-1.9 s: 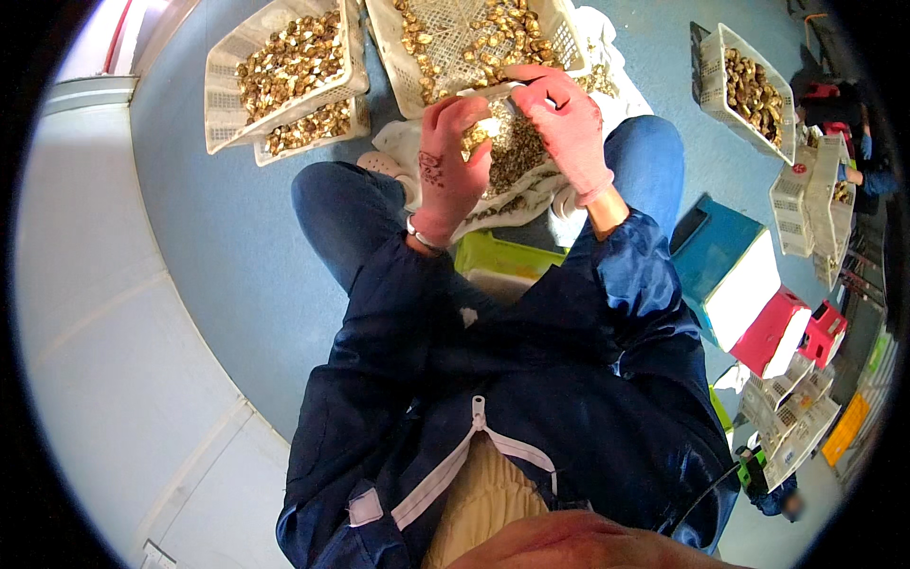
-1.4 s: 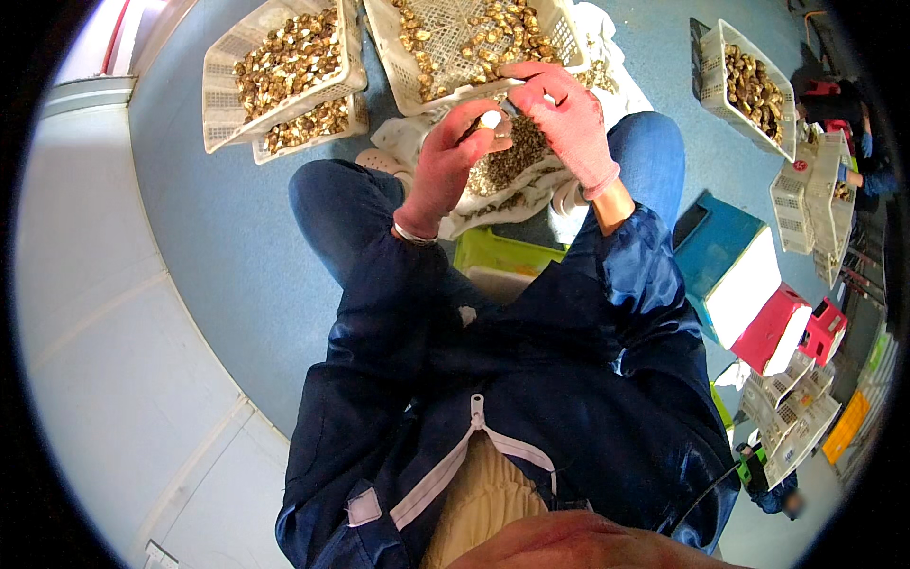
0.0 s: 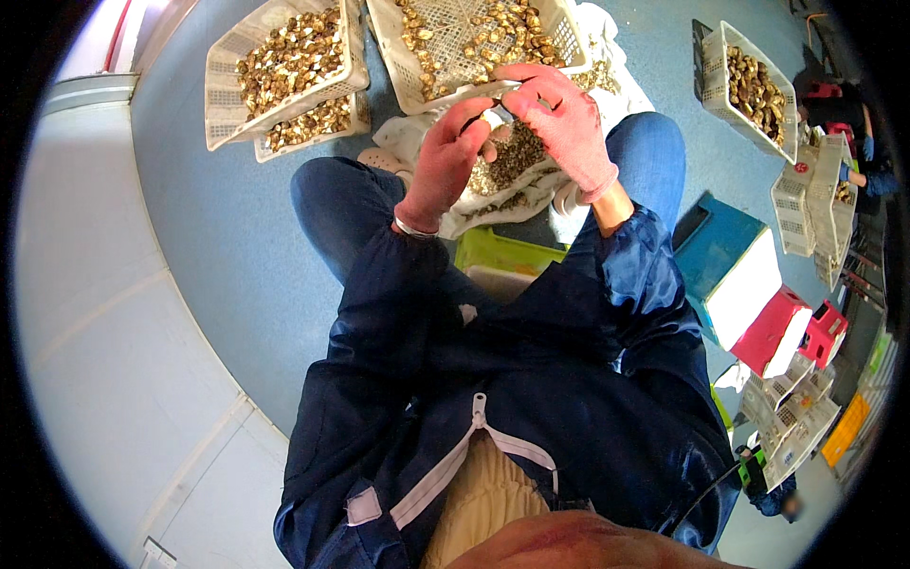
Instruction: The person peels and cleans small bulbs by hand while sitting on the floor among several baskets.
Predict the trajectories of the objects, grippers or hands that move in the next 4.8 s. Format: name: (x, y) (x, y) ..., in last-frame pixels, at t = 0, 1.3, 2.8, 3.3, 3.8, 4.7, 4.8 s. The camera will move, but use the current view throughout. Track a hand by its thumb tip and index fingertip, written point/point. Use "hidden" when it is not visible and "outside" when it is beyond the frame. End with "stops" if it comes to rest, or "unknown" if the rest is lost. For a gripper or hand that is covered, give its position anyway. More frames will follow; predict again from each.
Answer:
small metal paring blade: (503, 111) (543, 103) (522, 110) (511, 114) (503, 117) (504, 111) (513, 108)
left hand: (481, 123)/(493, 106) (298, 58)/(285, 47) (493, 145)/(514, 119) (499, 141)/(498, 113) (498, 138)/(489, 110) (496, 138)/(492, 108) (494, 132)/(498, 109)
right hand: (516, 105)/(512, 105) (549, 95)/(544, 95) (532, 104)/(529, 107) (524, 106)/(522, 106) (519, 106)/(514, 104) (515, 102)/(515, 109) (522, 99)/(521, 110)

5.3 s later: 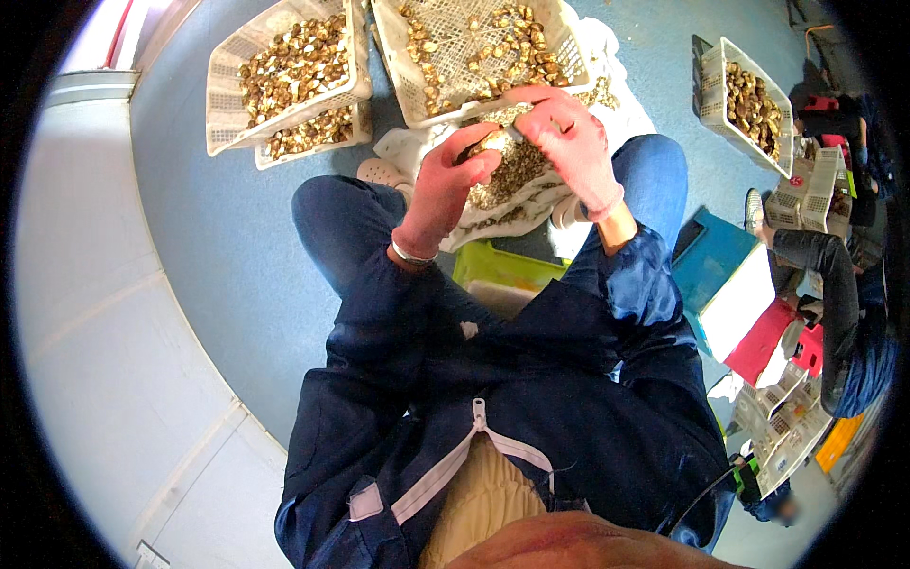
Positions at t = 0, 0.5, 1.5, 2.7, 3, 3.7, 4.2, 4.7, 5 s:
left hand: (491, 157)/(496, 132) (496, 161)/(491, 133) (494, 157)/(492, 133) (486, 158)/(481, 117) (484, 158)/(477, 116) (485, 153)/(481, 116) (470, 133)/(486, 116) (482, 139)/(483, 112) (481, 139)/(478, 105)

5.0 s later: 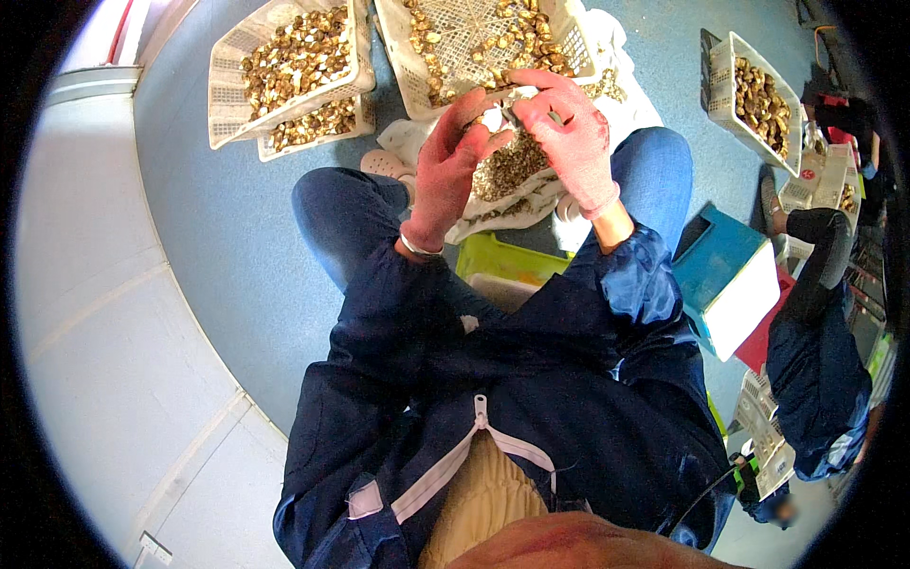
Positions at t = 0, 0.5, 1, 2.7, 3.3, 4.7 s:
small metal paring blade: (510, 115) (509, 121) (507, 123) (502, 123) (506, 118) (496, 128)
left hand: (484, 130)/(482, 96) (482, 129)/(484, 96) (483, 130)/(487, 101) (455, 117)/(480, 108) (442, 108)/(484, 117) (460, 122)/(475, 144)

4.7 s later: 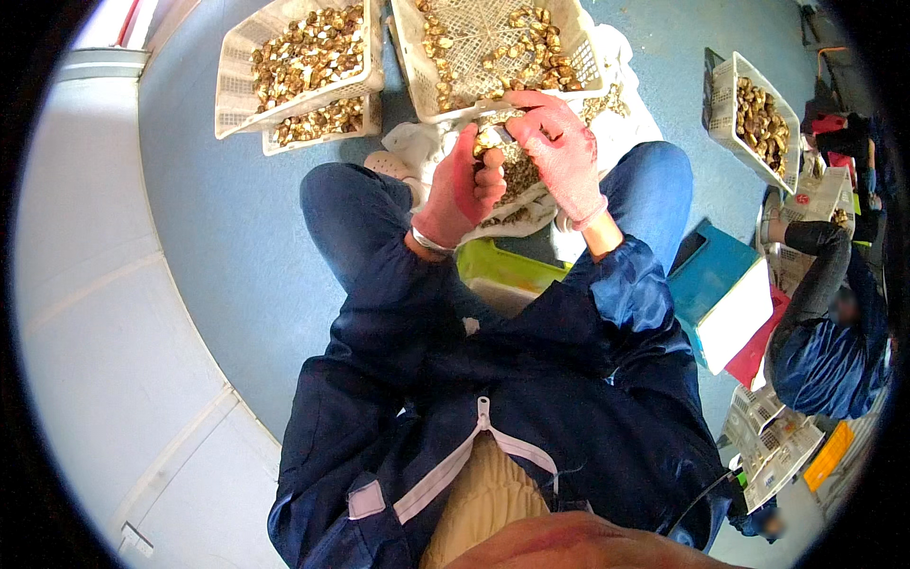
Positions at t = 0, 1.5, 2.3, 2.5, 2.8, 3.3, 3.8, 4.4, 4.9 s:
small metal paring blade: (506, 134) (518, 117) (524, 117) (509, 131) (513, 128) (588, 113) (619, 144) (613, 130) (562, 123)
small brown and white bulb: (488, 138) (484, 136) (490, 139) (488, 139) (488, 133) (346, 44) hidden hidden hidden
small brown and white bulb: hidden hidden hidden hidden hidden hidden hidden (541, 34) (528, 120)
left hand: (470, 126)/(483, 149) (460, 119)/(493, 125) (472, 122)/(502, 125) (466, 119)/(497, 118) (458, 116)/(489, 113) (351, 38)/(352, 40) (462, 29)/(453, 22) (530, 29)/(534, 23) (531, 131)/(519, 107)
right hand: (516, 130)/(514, 124) (526, 115)/(524, 118) (534, 115)/(530, 120) (522, 127)/(519, 131) (531, 123)/(527, 120) (607, 113)/(598, 107) (639, 140)/(636, 148) (623, 129)/(615, 132) (576, 121)/(568, 115)

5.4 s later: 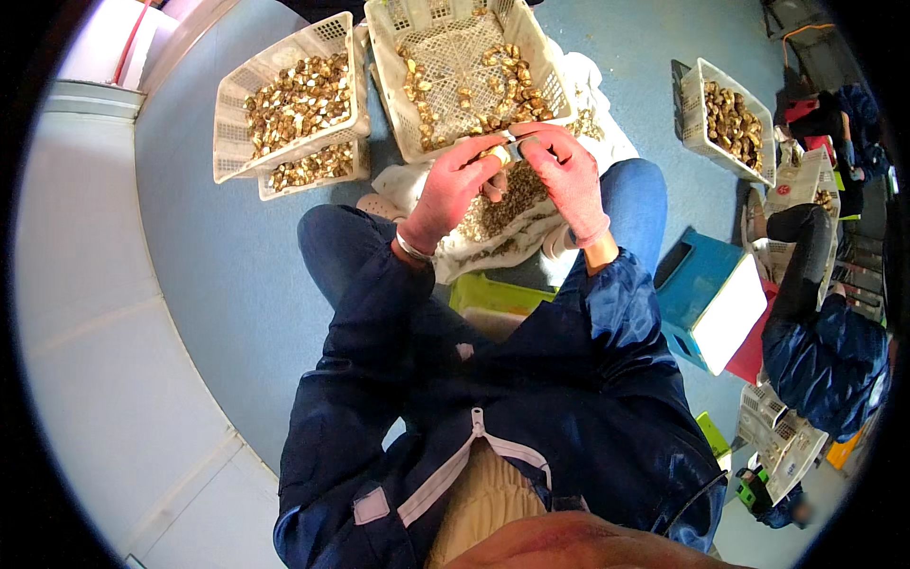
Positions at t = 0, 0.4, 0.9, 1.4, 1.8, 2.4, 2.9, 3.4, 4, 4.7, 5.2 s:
left hand: (494, 161)/(507, 149) (488, 162)/(503, 150) (499, 172)/(505, 157) (500, 176)/(503, 158) (492, 164)/(504, 152) (487, 174)/(497, 148) (491, 167)/(496, 149) (480, 151)/(499, 142) (493, 180)/(489, 145) (472, 148)/(492, 140) (486, 162)/(493, 141)

